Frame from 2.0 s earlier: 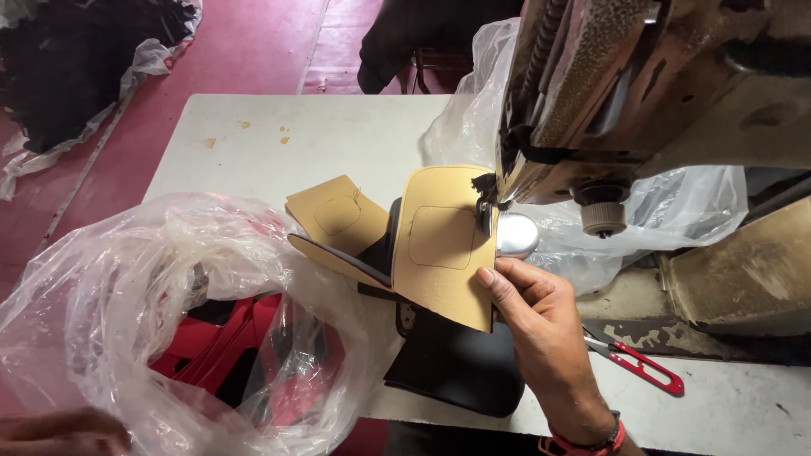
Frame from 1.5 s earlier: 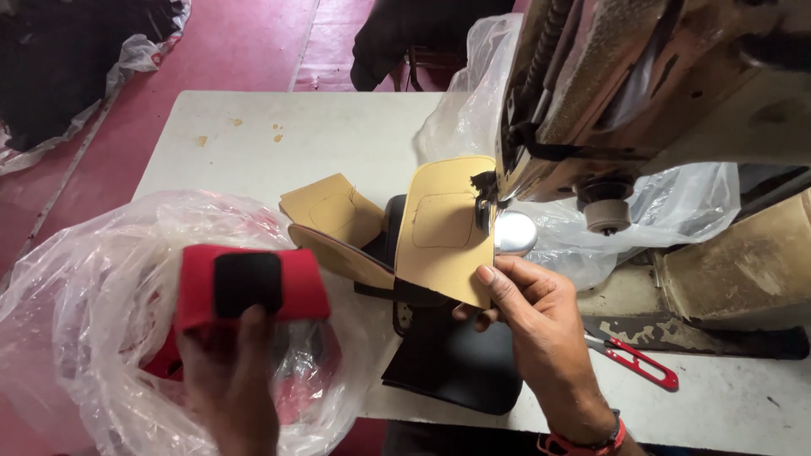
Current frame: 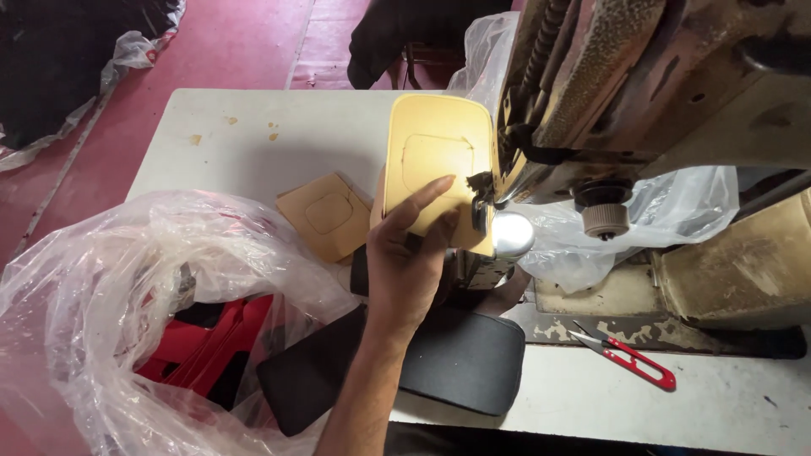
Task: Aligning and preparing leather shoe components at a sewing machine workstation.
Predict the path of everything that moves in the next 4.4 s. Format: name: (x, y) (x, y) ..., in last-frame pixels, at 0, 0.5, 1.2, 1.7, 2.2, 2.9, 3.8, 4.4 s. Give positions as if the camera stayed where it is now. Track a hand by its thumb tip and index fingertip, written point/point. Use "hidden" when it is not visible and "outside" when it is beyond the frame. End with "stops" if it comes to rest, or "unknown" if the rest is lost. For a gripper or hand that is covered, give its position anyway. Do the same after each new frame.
tan and black stitched shoe tongue: (437, 171) (441, 161) (422, 213) stops
red and black shoe tongue with tan lining: (312, 371) (312, 371) (347, 361) (438, 363) (444, 325) (444, 289) (469, 262) (469, 262)
left hand: (461, 218)/(453, 177) (459, 205)/(453, 164) (388, 357)/(353, 322) (450, 332)/(449, 312) (475, 259)/(473, 286) (474, 242)/(483, 248) (456, 294)/(457, 273) (369, 345)/(364, 328)

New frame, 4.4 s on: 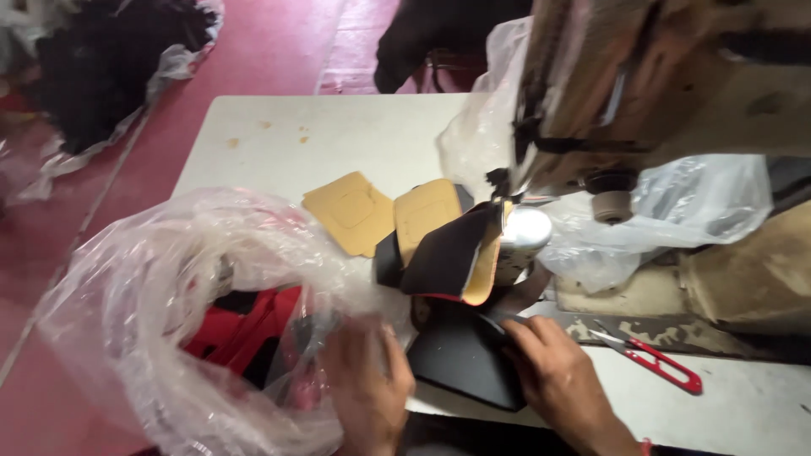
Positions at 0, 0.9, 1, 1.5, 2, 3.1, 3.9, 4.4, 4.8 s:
tan leather piece with stitched square: (348, 212) (348, 212) (348, 212) (348, 212) (366, 187) (372, 184) (420, 325) (426, 319) (419, 315)
black foam piece: (466, 357) (470, 353) (470, 353) (477, 350) (477, 354) (511, 386) (492, 303) (498, 333) (483, 296)
clear plastic bag of red pieces: (215, 323) (189, 303) (183, 290) (203, 310) (201, 321) stops
left hand: (380, 334)/(375, 318) (339, 211)/(326, 196) (345, 220)/(348, 207) (328, 233)/(317, 248) (335, 210)/(337, 229) (356, 204)/(341, 197) (401, 358)/(403, 349) (408, 354)/(408, 346) (399, 352)/(403, 348)
right hand: (514, 357)/(504, 326) (523, 355)/(514, 336) (523, 354)/(515, 336) (527, 358)/(520, 340) (527, 365)/(521, 344) (578, 415)/(554, 376) (521, 349)/(489, 309) stops

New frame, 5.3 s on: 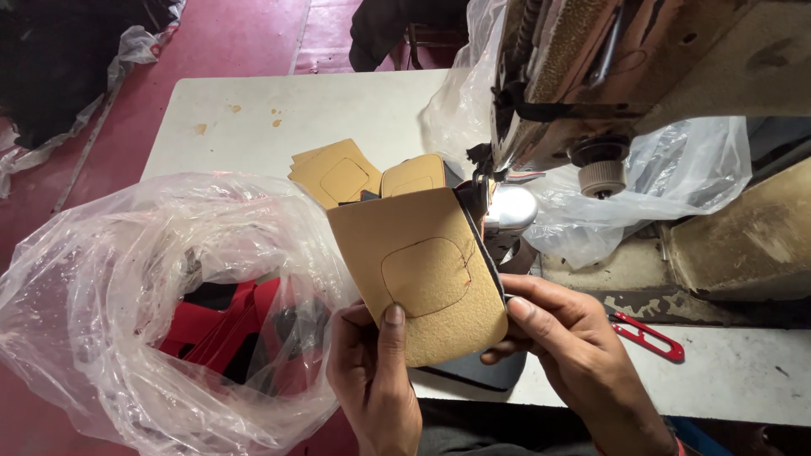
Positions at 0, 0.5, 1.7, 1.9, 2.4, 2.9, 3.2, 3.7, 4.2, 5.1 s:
tan leather piece with stitched square: (419, 276) (419, 270) (431, 274) (435, 274) (431, 278) (432, 284) (427, 302) (453, 295) (441, 279) (423, 253)
black foam piece: (485, 258) (489, 272) (498, 257) (503, 261) (497, 264) (495, 272) (492, 282) (517, 284) (501, 273) (482, 259)
left hand: (393, 318)/(395, 315) (387, 310)/(397, 309) (406, 315)/(407, 316) (413, 317)/(400, 301) (412, 325)/(396, 287) (403, 330)/(397, 290) (400, 343)/(407, 288) (451, 285)/(455, 253) (432, 264)/(441, 236) (421, 296)/(422, 230)
right hand: (516, 307)/(483, 283) (529, 299)/(488, 276) (513, 308)/(491, 277) (513, 309)/(496, 279) (508, 310)/(484, 285) (506, 312)/(485, 284) (503, 327)/(481, 296) (526, 347)/(504, 323) (505, 332)/(486, 311) (466, 313)/(447, 301)

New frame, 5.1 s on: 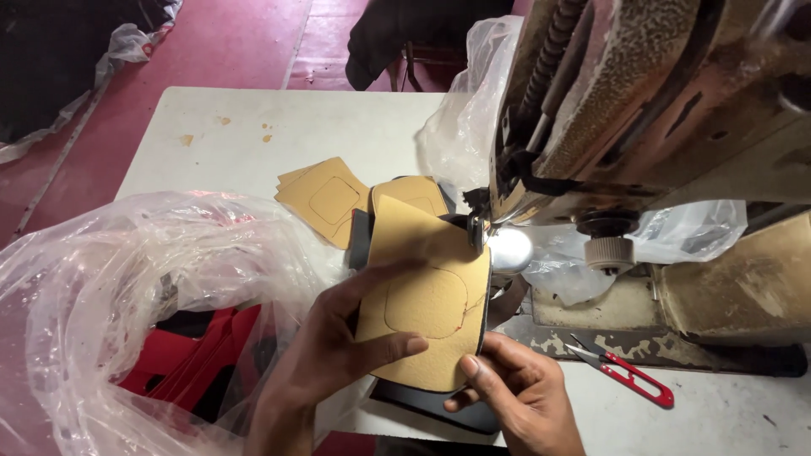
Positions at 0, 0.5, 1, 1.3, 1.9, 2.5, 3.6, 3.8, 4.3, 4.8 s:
tan leather piece with stitched square: (424, 298) (423, 283) (426, 286) (429, 277) (429, 249) (433, 228) (403, 222) (395, 248) (399, 250) (407, 240)
black foam piece: (485, 307) (482, 299) (485, 300) (489, 276) (489, 258) (489, 244) hidden hidden hidden hidden
left hand: (420, 345)/(425, 274) (417, 331)/(426, 295) (424, 333)/(434, 298) (426, 321)/(434, 282) (421, 296)/(433, 259) (431, 265)/(438, 229) (424, 259)/(420, 231) (433, 284)/(423, 251) (441, 291)/(437, 257) (356, 269)/(343, 241)

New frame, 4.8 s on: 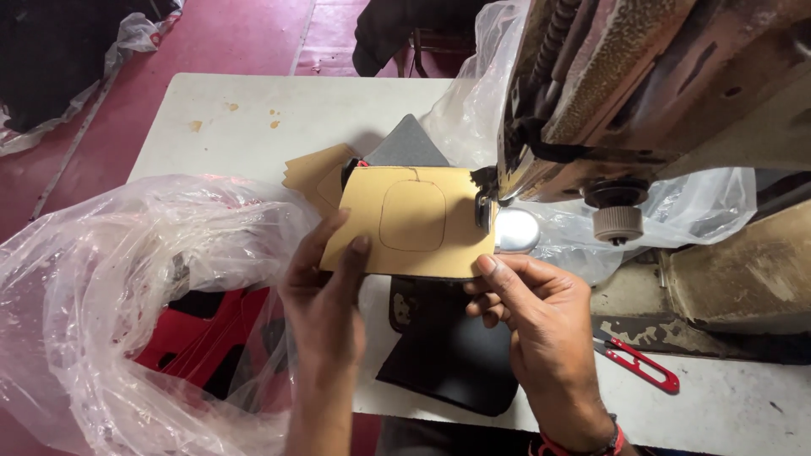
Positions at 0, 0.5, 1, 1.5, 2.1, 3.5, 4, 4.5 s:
tan leather piece with stitched square: (411, 220) (416, 213) (414, 258) (430, 271) (433, 262) (447, 181) (453, 172) (480, 220)
left hand: (360, 249)/(347, 221) (366, 250)/(368, 226) (401, 320)/(402, 280) (460, 343)/(459, 307) (443, 330)/(437, 278) (463, 220)/(452, 192) (471, 220)/(458, 181) (466, 202)/(508, 223)
right hand: (488, 263)/(473, 264) (489, 259)/(475, 266) (489, 263)/(471, 258) (487, 280)/(475, 266) (490, 279)/(480, 266) unknown

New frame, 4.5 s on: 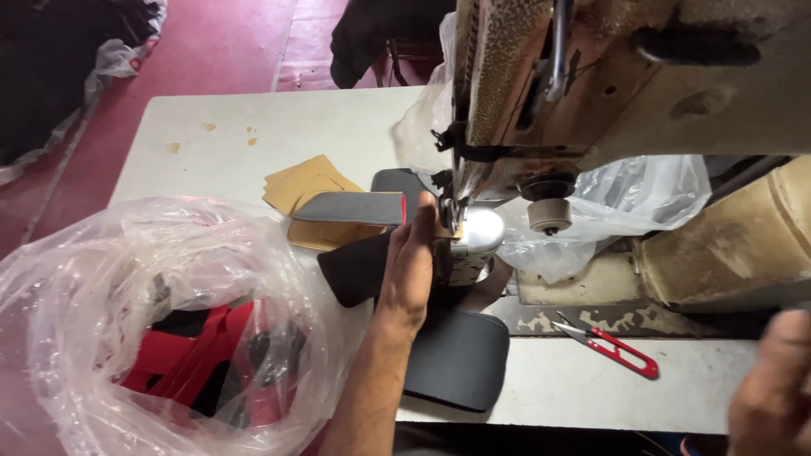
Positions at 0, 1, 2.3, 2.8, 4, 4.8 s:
stack of tan leather pieces: (304, 184) (304, 184) (318, 159) (169, 249) (570, 324) (561, 325)
stack of black foam pieces: (456, 360) (456, 360) (425, 357) (432, 357) (467, 375) (467, 362)
left hand: (422, 201)/(466, 219) (313, 243)/(309, 228) (325, 183)/(312, 183) (237, 285)/(127, 259) (470, 370)/(437, 328) (469, 348)/(403, 331)
right hand: (799, 324)/(780, 331) (462, 350)/(465, 308) (467, 349)/(463, 319) (470, 350)/(474, 308) (482, 372)/(487, 324) (565, 336)/(589, 300)

